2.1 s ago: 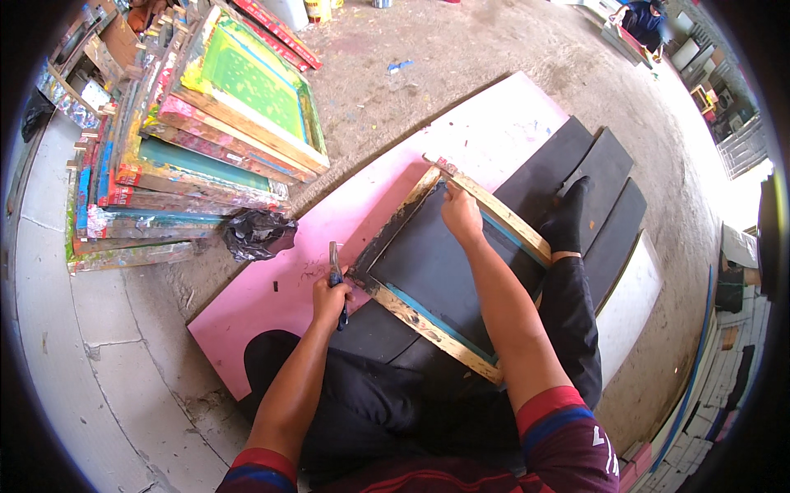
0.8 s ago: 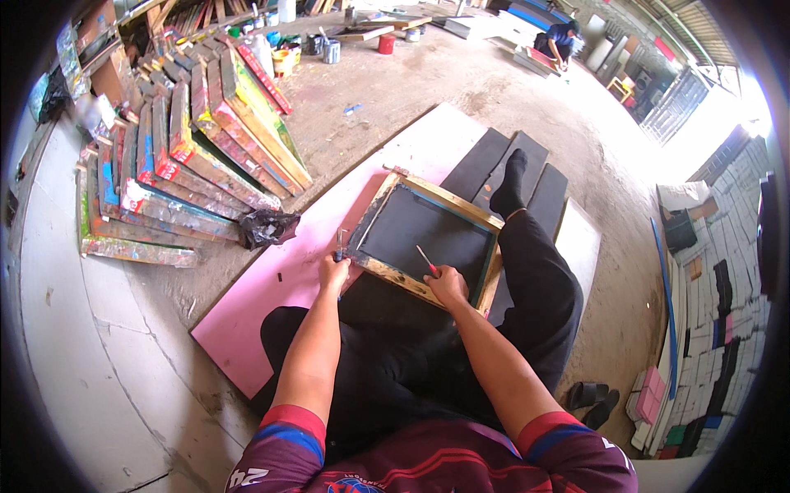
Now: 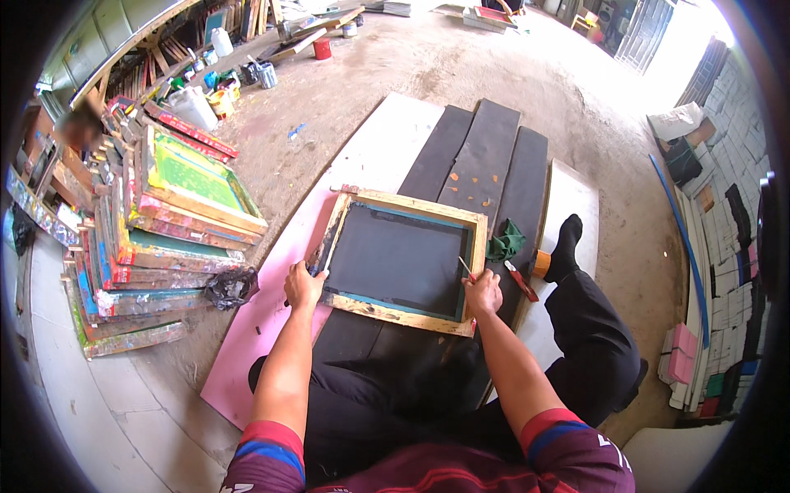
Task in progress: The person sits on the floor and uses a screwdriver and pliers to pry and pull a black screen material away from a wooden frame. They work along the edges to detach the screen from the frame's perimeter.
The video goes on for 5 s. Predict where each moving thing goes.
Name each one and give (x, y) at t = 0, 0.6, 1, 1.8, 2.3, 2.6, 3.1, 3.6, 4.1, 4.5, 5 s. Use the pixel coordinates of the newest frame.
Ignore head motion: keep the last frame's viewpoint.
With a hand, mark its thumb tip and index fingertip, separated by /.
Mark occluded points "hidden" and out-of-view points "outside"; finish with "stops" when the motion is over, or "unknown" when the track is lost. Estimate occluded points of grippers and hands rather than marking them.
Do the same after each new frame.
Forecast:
wooden screen-printing frame: (399, 260) (399, 248) (398, 245) (397, 248) (386, 236) (388, 236) (398, 232) stops
pliers with dark blue handles: (312, 267) (315, 277) (338, 295) (339, 293) (354, 300) (395, 303) (408, 287) (374, 322) (410, 337) (443, 343) (450, 331)
red-handled screwdriver: (469, 274) (477, 245) (459, 209) (461, 264) (459, 223) (450, 194) (442, 223) (368, 308) (387, 312) (401, 315) (402, 317)
left hand: (324, 273)/(305, 264) (327, 283)/(310, 279) (348, 302)/(329, 303) (330, 295)/(347, 286) (352, 308)/(356, 292) (393, 311)/(392, 299) (416, 291)/(409, 287) (357, 301)/(373, 307) (407, 321)/(427, 325) (415, 325)/(412, 317) (414, 324)/(411, 320)
right hand: (466, 280)/(484, 276) (479, 251)/(485, 247) (462, 215)/(467, 208) (443, 268)/(476, 271) (445, 232)/(473, 221) (442, 206)/(460, 188) (442, 241)/(444, 228) (372, 328)/(378, 312) (406, 354)/(404, 346) (438, 340)/(432, 341) (441, 337)/(441, 335)

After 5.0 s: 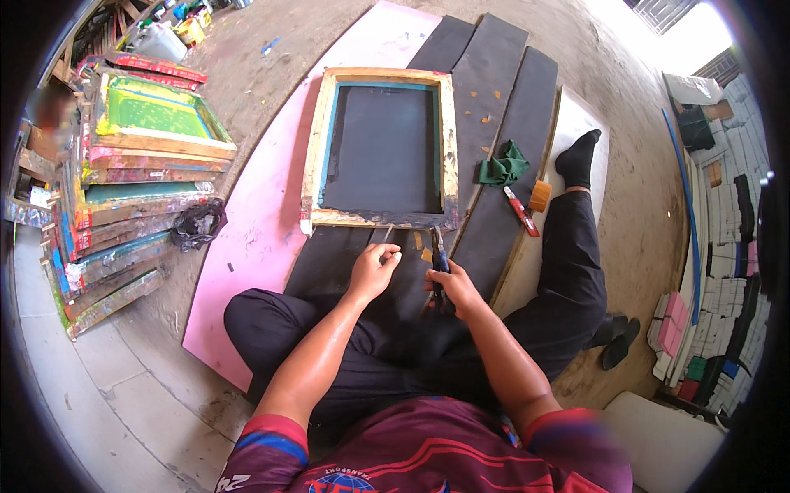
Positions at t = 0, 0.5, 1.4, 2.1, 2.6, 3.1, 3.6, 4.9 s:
pliers with dark blue handles: (439, 264) (403, 274) (453, 261) (439, 259) (438, 260) (435, 262) (404, 279) (445, 256)
red-handled screwdriver: (385, 245) (369, 232) (264, 226) (295, 219) (294, 218) (292, 219) (373, 230) (253, 226)
left hand: (399, 254)/(396, 248) (385, 235)/(381, 238) (274, 212)/(281, 221) (311, 216)/(305, 215) (310, 216)/(304, 215) (307, 215)/(300, 214) (383, 240)/(381, 233) (265, 221)/(266, 223)
right hand: (429, 270)/(429, 267) (396, 288)/(398, 274) (444, 261)/(445, 261) (427, 260)/(431, 259) (427, 262)/(429, 260) (428, 266)/(424, 258) (400, 296)/(393, 279) (434, 258)/(437, 257)

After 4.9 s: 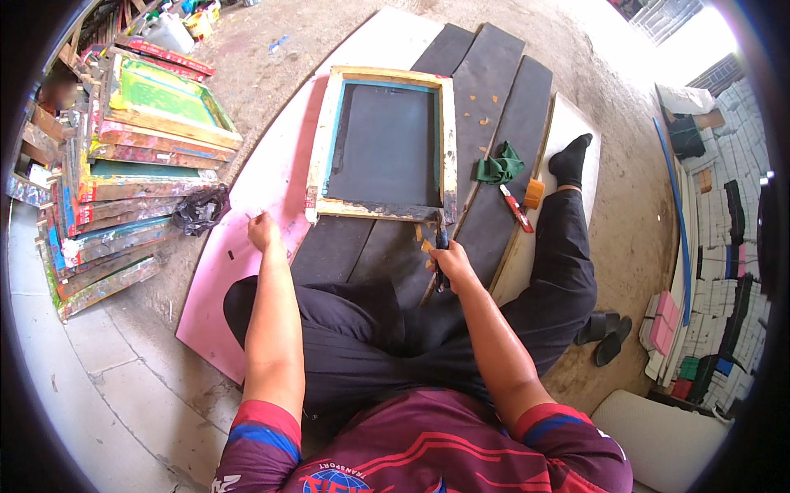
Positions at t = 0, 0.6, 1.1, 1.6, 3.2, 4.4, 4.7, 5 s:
pliers with dark blue handles: (442, 249) (438, 250) (435, 253) (397, 266) (430, 251) (404, 260) (424, 254) (424, 251)
red-handled screwdriver: (252, 218) (284, 205) (329, 216) (367, 217) (296, 209) (344, 211) (271, 201) (254, 212)
left hand: (265, 214)/(265, 216) (296, 206)/(289, 200) (345, 217)/(345, 220) (380, 227)/(378, 233) (309, 214)/(306, 211) (355, 216)/(350, 219) (281, 199)/(280, 205) (266, 207)/(262, 218)
right hand: (431, 251)/(434, 251) (429, 252)/(431, 256) (428, 257)/(420, 257) (394, 278)/(387, 277) (422, 259)/(420, 255) (398, 268)/(395, 264) (413, 255)/(416, 256) (412, 252)/(417, 254)

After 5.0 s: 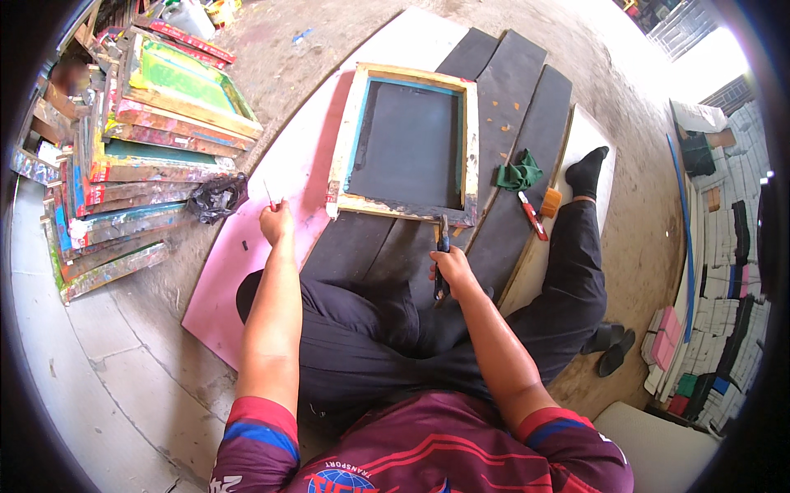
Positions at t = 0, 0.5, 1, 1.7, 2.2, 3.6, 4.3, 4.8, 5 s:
pliers with dark blue handles: (442, 253) (439, 253) (439, 253) (408, 261) (429, 252) (440, 248) (416, 256) (408, 256) (422, 252)
red-handled screwdriver: (272, 202) (322, 194) (320, 194) (378, 214) (336, 200) (321, 197) (356, 204) (373, 206) (327, 195)
left hand: (284, 198)/(280, 209) (335, 200)/(330, 199) (332, 199)/(327, 198) (387, 221)/(383, 222) (347, 201)/(343, 204) (333, 202)/(327, 196) (368, 212)/(361, 209) (382, 217)/(379, 218) (340, 196)/(336, 200)
right hand: (430, 253)/(434, 255) (429, 255)/(430, 252) (431, 257)/(424, 249) (407, 274)/(395, 265) (423, 252)/(420, 253) (431, 254)/(430, 252) (410, 269)/(401, 259) (402, 264)/(398, 260) (411, 256)/(413, 256)

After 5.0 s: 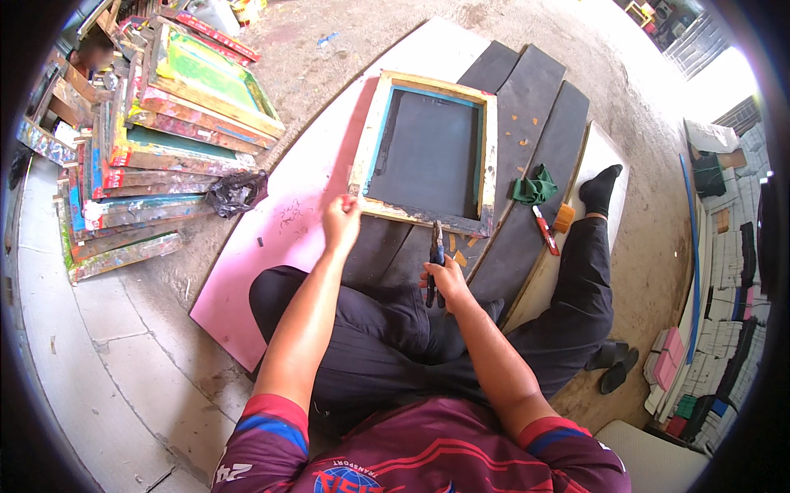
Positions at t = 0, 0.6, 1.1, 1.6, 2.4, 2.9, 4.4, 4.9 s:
pliers with dark blue handles: (437, 260) (437, 257) (434, 257) (420, 266) (429, 257) (426, 254) (448, 251) (452, 241)
red-handled screwdriver: (347, 197) (338, 192) (340, 195) (379, 209) (323, 197) (323, 198) (348, 196) (351, 196)
left hand: (360, 199)/(355, 203) (355, 197)/(347, 198) (352, 205)/(349, 201) (390, 218)/(384, 214) (333, 195)/(332, 200) (336, 194)/(334, 197) (357, 204)/(353, 204) (360, 201)/(355, 202)
right hand: (425, 263)/(427, 264) (425, 259)/(430, 260) (425, 263)/(423, 262) (415, 275)/(408, 271) (419, 260)/(419, 261) (416, 257)/(417, 261) (438, 259)/(446, 259) (451, 253)/(456, 256)

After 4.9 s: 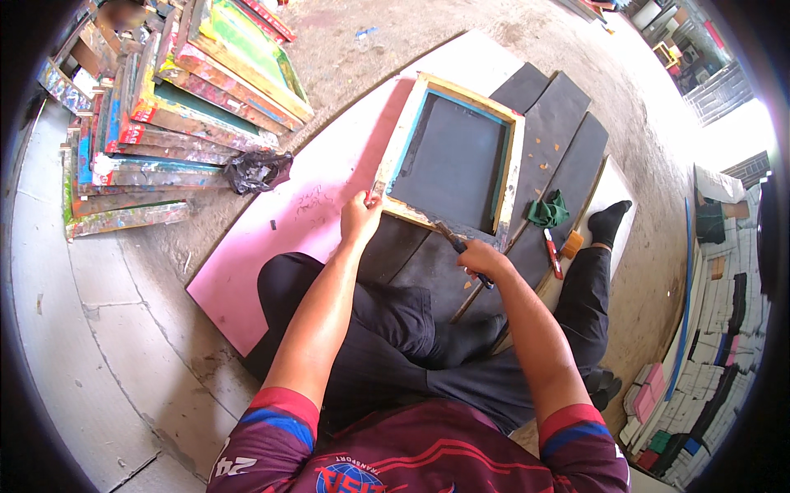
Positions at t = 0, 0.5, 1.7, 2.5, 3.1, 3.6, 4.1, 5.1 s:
pliers with dark blue handles: (464, 251) (458, 253) (475, 267) (475, 266) (471, 269) (472, 269) (474, 269) (477, 263)
red-handled screwdriver: (372, 194) (368, 197) (344, 189) (417, 220) (442, 252) (447, 250) (447, 249) (443, 243)
left hand: (380, 200)/(375, 200) (377, 202)/(374, 203) (353, 192)/(345, 196) (415, 223)/(412, 238) (441, 249)/(448, 263) (446, 246)/(452, 262) (444, 245)/(450, 258) (438, 240)/(441, 262)

